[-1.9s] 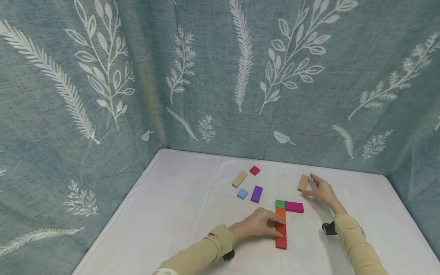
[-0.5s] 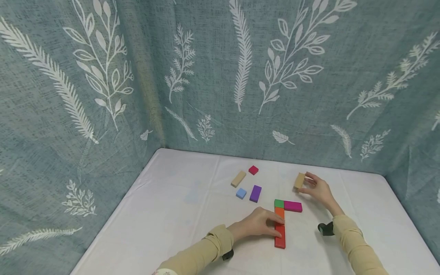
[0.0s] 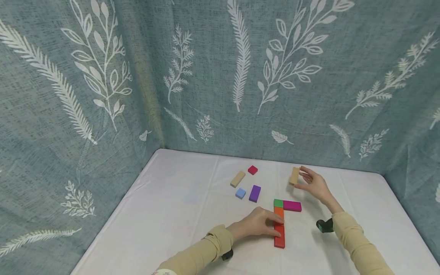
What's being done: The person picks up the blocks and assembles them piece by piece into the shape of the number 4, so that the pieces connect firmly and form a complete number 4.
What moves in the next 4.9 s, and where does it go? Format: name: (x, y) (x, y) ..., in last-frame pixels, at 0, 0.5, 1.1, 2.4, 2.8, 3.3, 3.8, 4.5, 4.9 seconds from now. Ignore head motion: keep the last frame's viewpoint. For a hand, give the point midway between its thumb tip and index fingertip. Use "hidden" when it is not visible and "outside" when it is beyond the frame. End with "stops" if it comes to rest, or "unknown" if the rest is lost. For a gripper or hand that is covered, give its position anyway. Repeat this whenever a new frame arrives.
plain wooden rectangular block: (294, 176) (289, 170) (286, 166) (280, 182) (279, 185) (278, 188) stops
right hand: (286, 174) (281, 169) (278, 166) (271, 181) (270, 184) (269, 186) stops

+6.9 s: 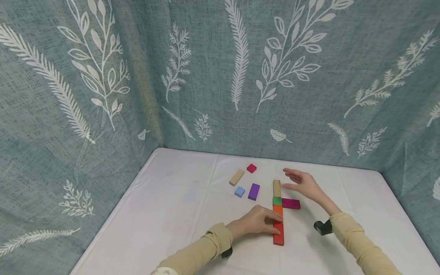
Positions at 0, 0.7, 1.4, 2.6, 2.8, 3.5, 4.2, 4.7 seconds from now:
left hand: (271, 224) (271, 225) (270, 225) (271, 224) (271, 225) (273, 225) (262, 189) (250, 177)
right hand: (272, 176) (276, 178) (270, 196) (268, 204) stops

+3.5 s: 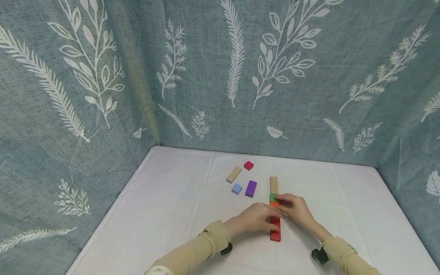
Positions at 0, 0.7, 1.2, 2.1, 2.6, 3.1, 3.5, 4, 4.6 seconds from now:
purple rectangular block: (251, 189) (251, 189) (251, 189) (251, 187) (250, 188) (252, 188) (252, 188) (255, 182) (257, 171)
left hand: (271, 221) (259, 185) (247, 173) (244, 184) (243, 186) (243, 187) (242, 186) (244, 181) (245, 170)

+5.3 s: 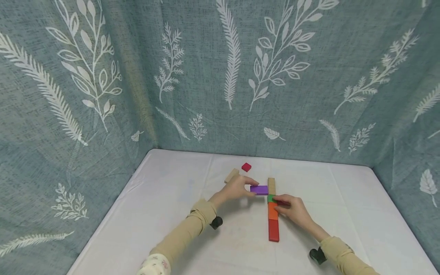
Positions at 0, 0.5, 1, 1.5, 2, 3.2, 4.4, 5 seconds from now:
left hand: (247, 188) (246, 193) (248, 195) (248, 195) (249, 195) (247, 186) (230, 171) (227, 183)

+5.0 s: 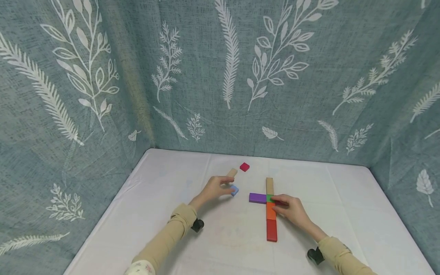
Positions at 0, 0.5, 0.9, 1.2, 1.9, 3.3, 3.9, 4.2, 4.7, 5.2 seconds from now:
light blue square block: (234, 190) (233, 190) (233, 190) (234, 191) (235, 182) (244, 185) (244, 194) stops
left hand: (225, 183) (225, 187) (225, 188) (225, 188) (226, 179) (236, 183) (236, 191) stops

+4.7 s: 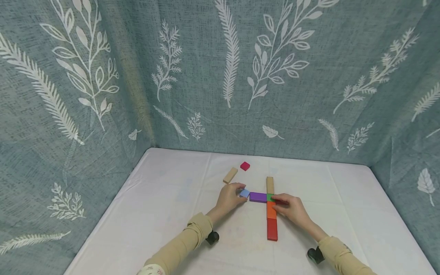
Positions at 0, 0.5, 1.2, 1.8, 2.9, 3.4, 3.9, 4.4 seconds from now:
left hand: (237, 191) (237, 191) (235, 185) (226, 162) (220, 175) stops

